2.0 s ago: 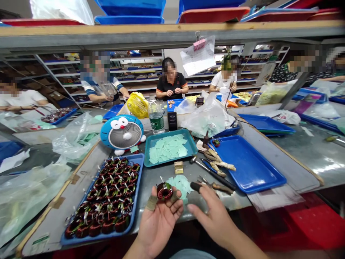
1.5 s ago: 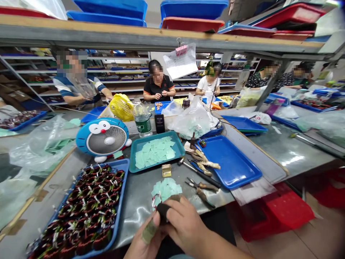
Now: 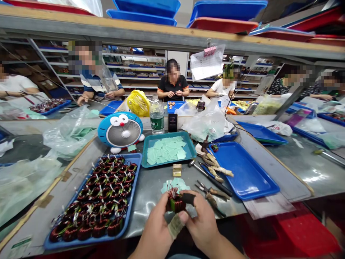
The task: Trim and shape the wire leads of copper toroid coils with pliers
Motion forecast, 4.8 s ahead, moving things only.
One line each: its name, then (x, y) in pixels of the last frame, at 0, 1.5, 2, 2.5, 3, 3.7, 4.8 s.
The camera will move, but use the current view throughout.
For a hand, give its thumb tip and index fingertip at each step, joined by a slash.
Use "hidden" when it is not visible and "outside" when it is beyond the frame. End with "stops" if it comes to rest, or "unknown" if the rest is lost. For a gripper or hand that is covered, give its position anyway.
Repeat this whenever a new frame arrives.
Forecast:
copper toroid coil: (176, 201) (164, 199) (171, 231) (189, 211) (168, 212) (165, 228) (166, 229)
pliers with cream tape-wrapped handles: (213, 165) hidden (191, 210) (199, 209) (206, 211) (195, 218) (195, 217)
left hand: (185, 215)/(179, 193) (156, 186)/(175, 198) (175, 204)/(183, 230) (199, 232)/(191, 200) (181, 220)/(177, 200) (184, 247)/(173, 216) (186, 250)/(173, 219)

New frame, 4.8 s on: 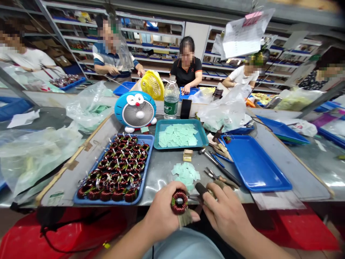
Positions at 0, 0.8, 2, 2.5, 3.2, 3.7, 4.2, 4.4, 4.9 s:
copper toroid coil: (180, 202) (175, 201) (168, 201) (209, 207) (258, 216) (256, 211) (256, 209) (257, 209) (264, 209)
pliers with cream tape-wrapped handles: (205, 197) (203, 198) (220, 149) stops
left hand: (199, 221)/(186, 195) (193, 223)/(183, 195) (181, 212)/(175, 200) unknown
right hand: (206, 199)/(205, 201) (205, 201)/(204, 202) (216, 160)/(219, 159) (199, 177)/(201, 174) (271, 190)/(272, 193) (323, 212)/(321, 216) (285, 197)/(281, 195) (267, 189)/(266, 192) outside

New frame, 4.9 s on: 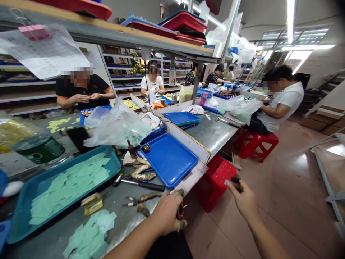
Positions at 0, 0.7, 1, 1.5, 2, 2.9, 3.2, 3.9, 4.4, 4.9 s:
copper toroid coil: (180, 211) outside outside outside outside outside outside outside outside outside
pliers with cream tape-wrapped handles: (140, 170) (140, 170) (140, 170) (140, 170) (140, 170) (138, 175) (150, 203) outside outside outside
left hand: (187, 231)/(183, 212) outside/(120, 251) outside outside outside outside outside outside outside outside
right hand: (226, 182)/(227, 182) outside outside outside/(92, 251) outside (138, 188)/(140, 177) (143, 195)/(134, 197) outside outside outside

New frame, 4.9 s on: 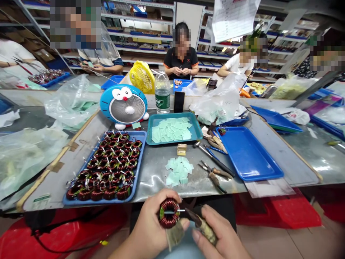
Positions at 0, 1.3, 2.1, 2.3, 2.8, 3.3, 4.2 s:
copper toroid coil: (169, 214) (161, 218) (157, 225) (160, 224) (161, 224) (159, 220) (163, 217)
pliers with cream tape-wrapped handles: (203, 226) (201, 212) (203, 209) (201, 212) (201, 213) (210, 210) (208, 205)
left hand: (186, 224)/(180, 205) (183, 246)/(174, 209) (175, 257)/(169, 209) outside/(171, 211) (182, 258)/(173, 215) (179, 249)/(171, 208) outside/(169, 203)
right hand: (194, 234)/(193, 225) (209, 212)/(207, 213) (210, 207)/(207, 209) (203, 209)/(201, 209) (209, 214)/(208, 216) (217, 208)/(212, 206) (203, 203)/(203, 205)

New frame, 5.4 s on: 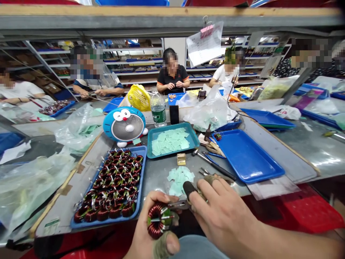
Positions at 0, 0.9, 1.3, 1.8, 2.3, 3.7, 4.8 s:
copper toroid coil: (158, 221) (155, 217) (162, 212) (166, 215) (159, 213) (172, 230) (172, 220)
pliers with cream tape-wrapped handles: (192, 201) (194, 199) (193, 196) (198, 198) (197, 196) (213, 207) (209, 205)
left hand: (170, 251)/(166, 203) (169, 243)/(162, 202) (175, 243)/(168, 198) (174, 228)/(165, 199) (175, 237)/(166, 200) (191, 250)/(182, 229) (191, 241)/(179, 216)
right hand: (197, 204)/(196, 205) (202, 200)/(200, 201) (196, 196)/(196, 198) (210, 197)/(210, 202) (199, 197)/(198, 198) (223, 208)/(220, 210) (219, 202)/(214, 202)

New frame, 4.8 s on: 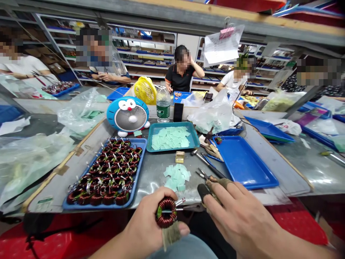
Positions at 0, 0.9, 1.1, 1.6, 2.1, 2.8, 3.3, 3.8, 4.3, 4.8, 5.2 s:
copper toroid coil: (167, 213) (162, 211) (163, 212) (164, 223) (163, 219) (159, 215) (162, 231) (161, 210) (163, 210) (164, 224) (166, 216)
pliers with cream tape-wrapped handles: (205, 204) (196, 213) (196, 214) (209, 223) (203, 212) (192, 215) (208, 222) (193, 212) (194, 215) (207, 217) (203, 210)
left hand: (184, 235)/(174, 210) (174, 245)/(171, 201) (176, 245)/(173, 200) (185, 254)/(174, 217) (183, 243)/(172, 217) (165, 258)/(165, 208) (180, 247)/(170, 221) (173, 246)/(168, 204) (175, 246)/(170, 202) (187, 248)/(176, 220) (184, 237)/(172, 213)
right hand: (215, 202)/(210, 201) (197, 218)/(197, 218) (199, 221)/(197, 220) (215, 226)/(214, 226) (210, 215)/(208, 216) (196, 221)/(195, 220) (212, 218)/(211, 220) (196, 220)/(195, 219) (197, 220)/(196, 218) (220, 223)/(218, 224) (209, 211)/(206, 212)

